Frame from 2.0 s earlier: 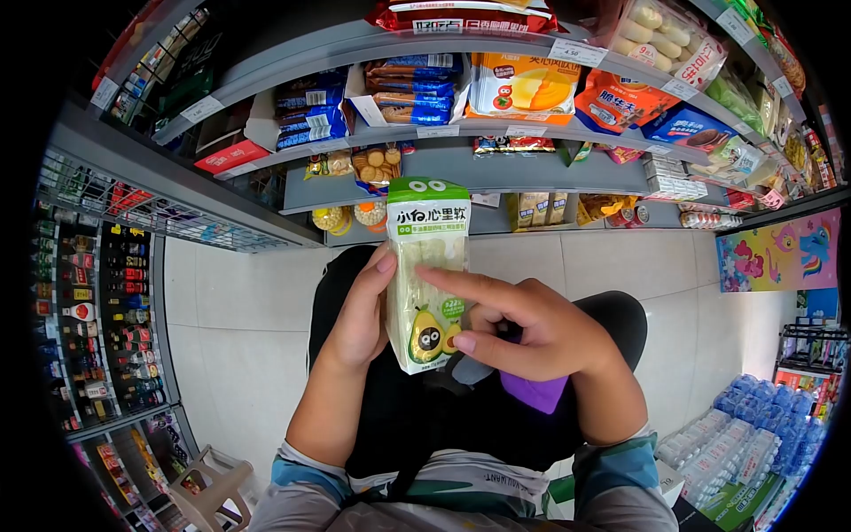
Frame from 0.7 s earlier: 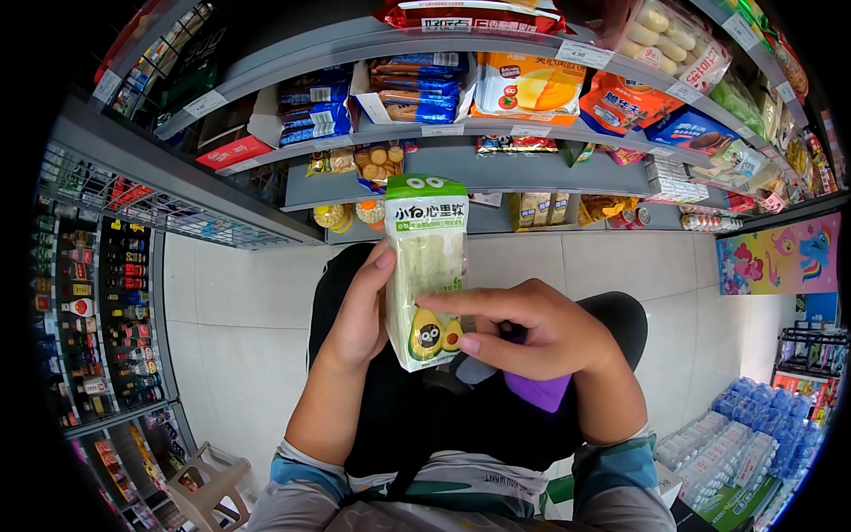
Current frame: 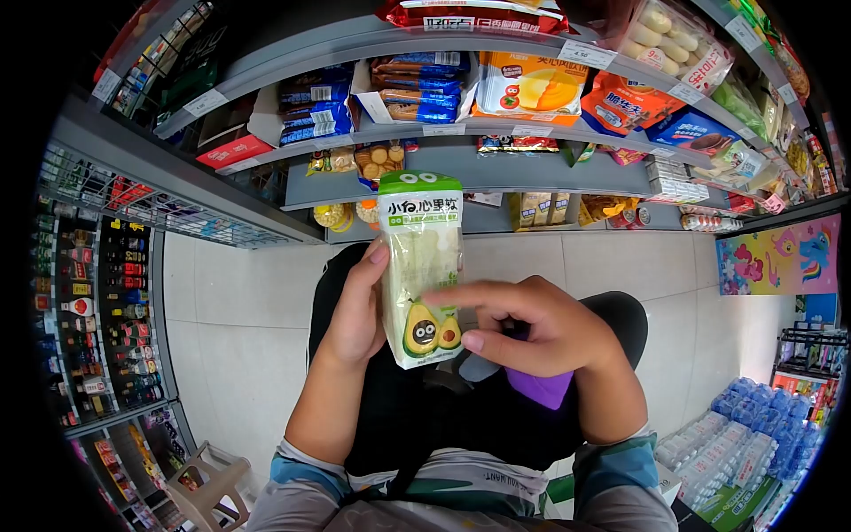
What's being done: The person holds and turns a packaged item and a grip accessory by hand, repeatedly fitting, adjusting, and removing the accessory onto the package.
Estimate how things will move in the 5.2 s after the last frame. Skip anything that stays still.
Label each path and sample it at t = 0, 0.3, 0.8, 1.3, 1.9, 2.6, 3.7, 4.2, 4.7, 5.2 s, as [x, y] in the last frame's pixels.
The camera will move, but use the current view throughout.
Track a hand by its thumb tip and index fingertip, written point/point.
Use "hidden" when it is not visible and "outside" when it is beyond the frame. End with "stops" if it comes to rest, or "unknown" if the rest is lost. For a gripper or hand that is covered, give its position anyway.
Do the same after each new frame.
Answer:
purple and dark gray cloth: [532, 380] [530, 368] [519, 357] [518, 347] [520, 349] [534, 383] [521, 378] [523, 381] [526, 377] [515, 360]
left hand: [370, 242]/[425, 225] [373, 244]/[424, 224] [367, 239]/[426, 229] [384, 248]/[427, 227] [386, 244]/[429, 230] [403, 251]/[438, 227] [387, 246]/[428, 226] [383, 242]/[435, 228] [381, 243]/[430, 227] [375, 240]/[431, 231]
right hand: [477, 337]/[438, 280] [478, 323]/[443, 278] [486, 295]/[474, 292] [485, 299]/[494, 282] [478, 309]/[487, 294] [475, 332]/[439, 277] [462, 330]/[436, 260] [462, 343]/[429, 297] [468, 332]/[442, 280] [479, 291]/[466, 285]

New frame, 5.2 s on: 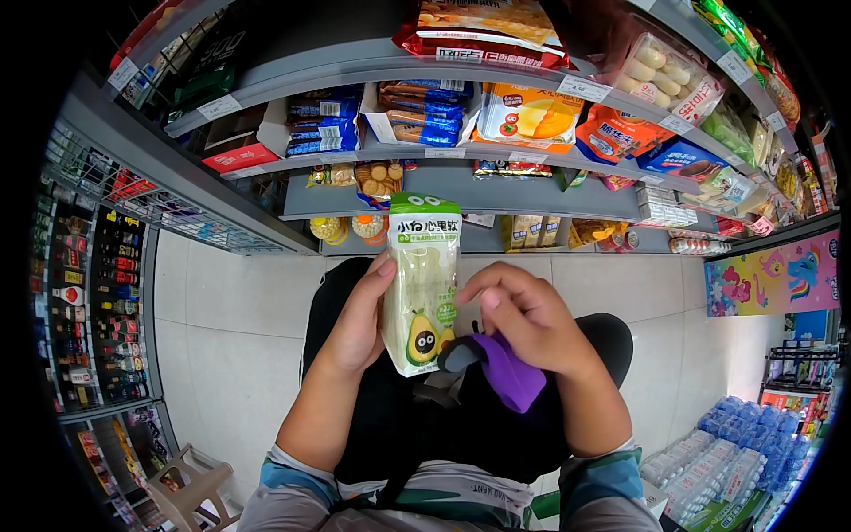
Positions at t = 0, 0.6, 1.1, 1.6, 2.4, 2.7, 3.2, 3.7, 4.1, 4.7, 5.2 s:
green and white avocado sandwich package: [422, 285] [424, 298] [423, 307] [424, 311] [425, 307] [426, 306] [426, 299] [422, 272] [426, 263] [423, 286] [442, 335]
purple and dark gray cloth: [505, 371] [465, 292] [457, 289] [458, 296] [459, 297] [459, 296] [460, 300] [453, 321] [448, 338] [469, 324] [498, 299]
left hand: [378, 255]/[430, 249] [420, 265]/[441, 242] [421, 269]/[439, 242] [420, 274]/[435, 241] [422, 272]/[438, 242] [421, 271]/[439, 241] [420, 267]/[441, 240] [413, 262]/[434, 236] [398, 252]/[419, 226] [390, 252]/[433, 247] [431, 297]/[457, 272]
right hand: [474, 307]/[462, 301] [457, 310]/[462, 260] [444, 333]/[452, 259] [450, 330]/[448, 275] [453, 322]/[450, 273] [453, 320]/[450, 272] [451, 324]/[450, 278] [451, 340]/[443, 302] [451, 360]/[438, 329] [469, 340]/[462, 309] [489, 291]/[494, 262]

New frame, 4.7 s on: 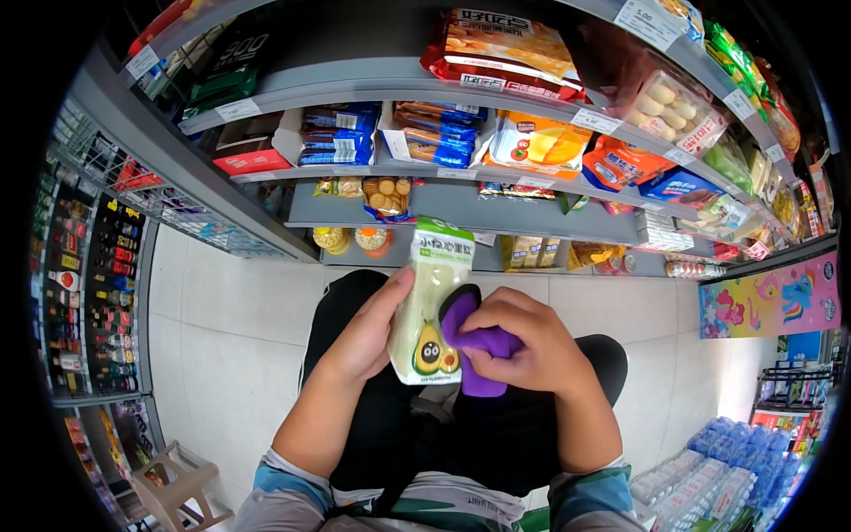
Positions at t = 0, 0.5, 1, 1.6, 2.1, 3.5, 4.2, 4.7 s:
green and white avocado sandwich package: [432, 303] [448, 352] [445, 368] [452, 358] [437, 341] [526, 324] [500, 299] [482, 281]
purple and dark gray cloth: [476, 342] [505, 319] [504, 331] [500, 314] [464, 322] [503, 421] [517, 420] [511, 349]
left hand: [403, 269]/[443, 266] [441, 314]/[465, 291] [453, 337]/[477, 321] [457, 321]/[480, 311] [436, 295]/[463, 289] [513, 330]/[515, 276] unknown
right hand: [475, 357]/[471, 328] [496, 311]/[502, 284] [495, 316]/[493, 290] [486, 307]/[496, 284] [461, 345]/[456, 315] [533, 367]/[532, 342] [584, 359]/[555, 343] [511, 357]/[540, 322]

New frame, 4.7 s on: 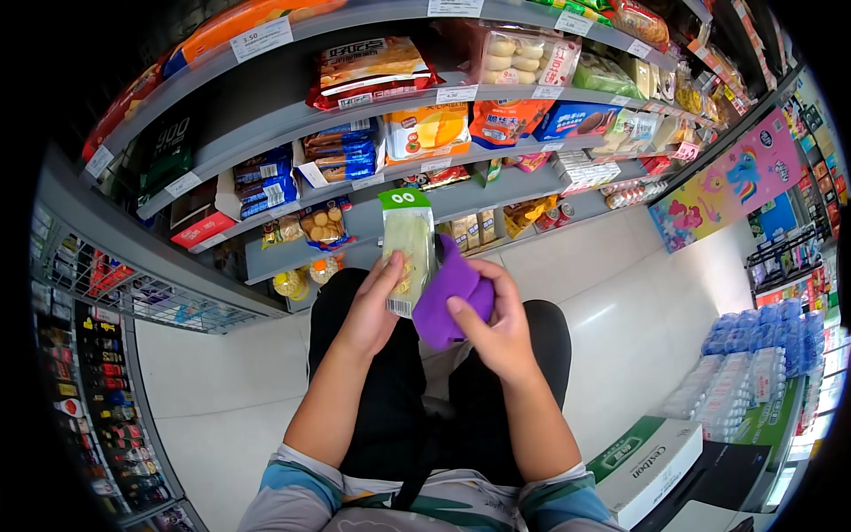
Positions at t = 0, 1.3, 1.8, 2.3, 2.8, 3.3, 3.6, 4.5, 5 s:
green and white avocado sandwich package: [410, 253] [408, 258] [416, 262] [444, 290] [444, 328] [421, 272] [424, 280] [419, 268] [436, 293]
purple and dark gray cloth: [452, 295] [447, 314] [457, 315] [457, 329] [482, 327] [464, 329] [468, 335] [466, 335] [488, 290]
left hand: [391, 255]/[416, 245] [382, 249]/[413, 242] [394, 255]/[404, 237] [441, 289]/[445, 270] [442, 308]/[457, 296] [404, 257]/[429, 251] [409, 262]/[426, 252] [405, 249]/[416, 248] [443, 286]/[438, 272]
right hand: [453, 301]/[468, 265] [445, 318]/[451, 289] [462, 300]/[467, 289] [456, 310]/[465, 292] [485, 294]/[486, 286] [452, 308]/[465, 304] [457, 304]/[464, 311] [462, 303]/[470, 297] [478, 285]/[487, 262]

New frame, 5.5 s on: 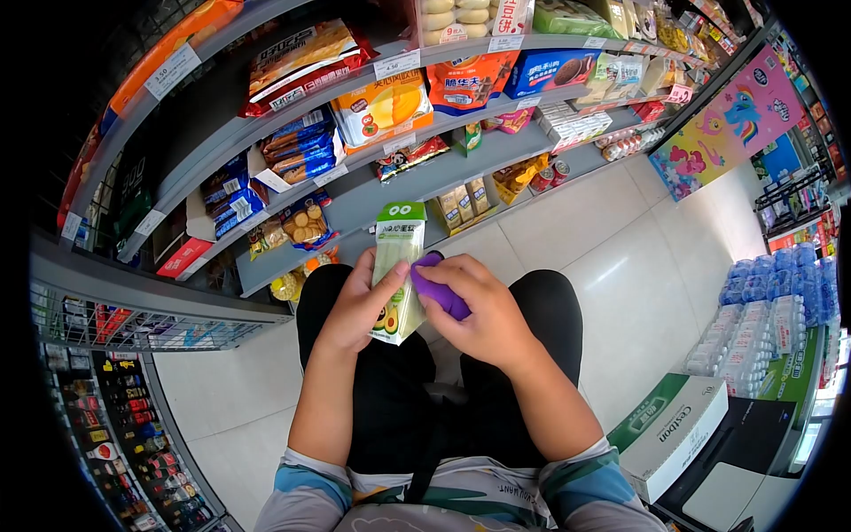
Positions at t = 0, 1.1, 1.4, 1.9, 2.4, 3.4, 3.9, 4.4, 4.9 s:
green and white avocado sandwich package: [399, 273] [391, 258] [380, 254] [381, 252] [392, 241] [391, 231] [382, 212] [354, 214] [342, 277]
purple and dark gray cloth: [439, 287] [450, 298] [440, 313] [441, 333] [442, 338] [438, 320] [425, 289] [405, 286] [421, 343]
left hand: [401, 263]/[401, 250] [377, 254]/[383, 236] [374, 249]/[386, 232] [390, 258]/[366, 226] [389, 266]/[368, 225] [399, 258]/[372, 219] [391, 236]/[365, 204] [335, 229]/[331, 207] [342, 318]/[341, 263]
right hand: [430, 303]/[428, 272] [453, 282]/[453, 265] [449, 281]/[443, 268] [440, 269]/[434, 279] [431, 277]/[430, 291] [428, 262]/[440, 284] [410, 233]/[424, 258] [382, 226]/[397, 252] [378, 258]/[374, 290]

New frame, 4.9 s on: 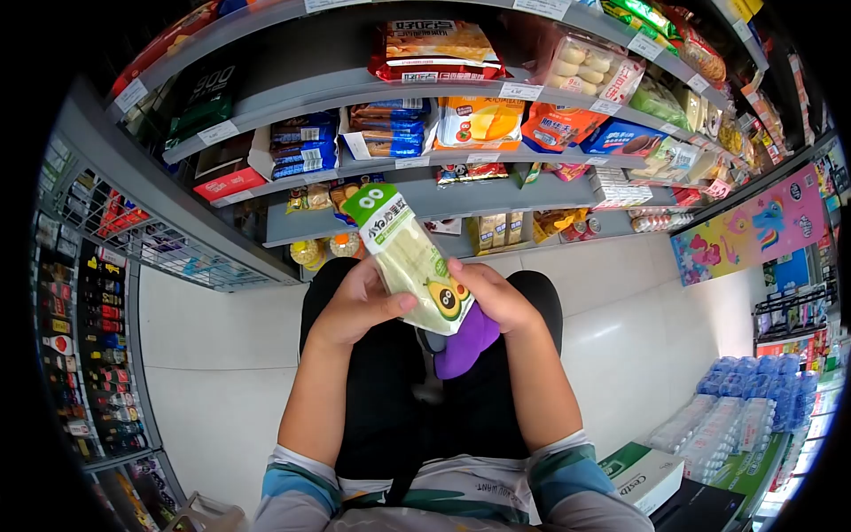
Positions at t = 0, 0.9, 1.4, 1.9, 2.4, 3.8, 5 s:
green and white avocado sandwich package: [411, 261] [443, 246] [453, 241] [448, 236] [450, 251] [487, 301] [453, 261]
purple and dark gray cloth: [463, 343] [465, 320] [470, 312] [489, 300] [535, 249] [516, 245] [483, 251]
left hand: [409, 298]/[411, 248] [439, 257]/[429, 231] [465, 281]/[434, 226] [461, 274]/[427, 225] [467, 297]/[433, 231] [487, 317]/[484, 260] [448, 256]/[451, 247]
right hand: [452, 255]/[429, 282] [476, 267]/[476, 242] [491, 251]/[485, 244] [543, 232]/[498, 238] [577, 236]/[553, 224] [525, 252]/[525, 223] [490, 273]/[481, 250]

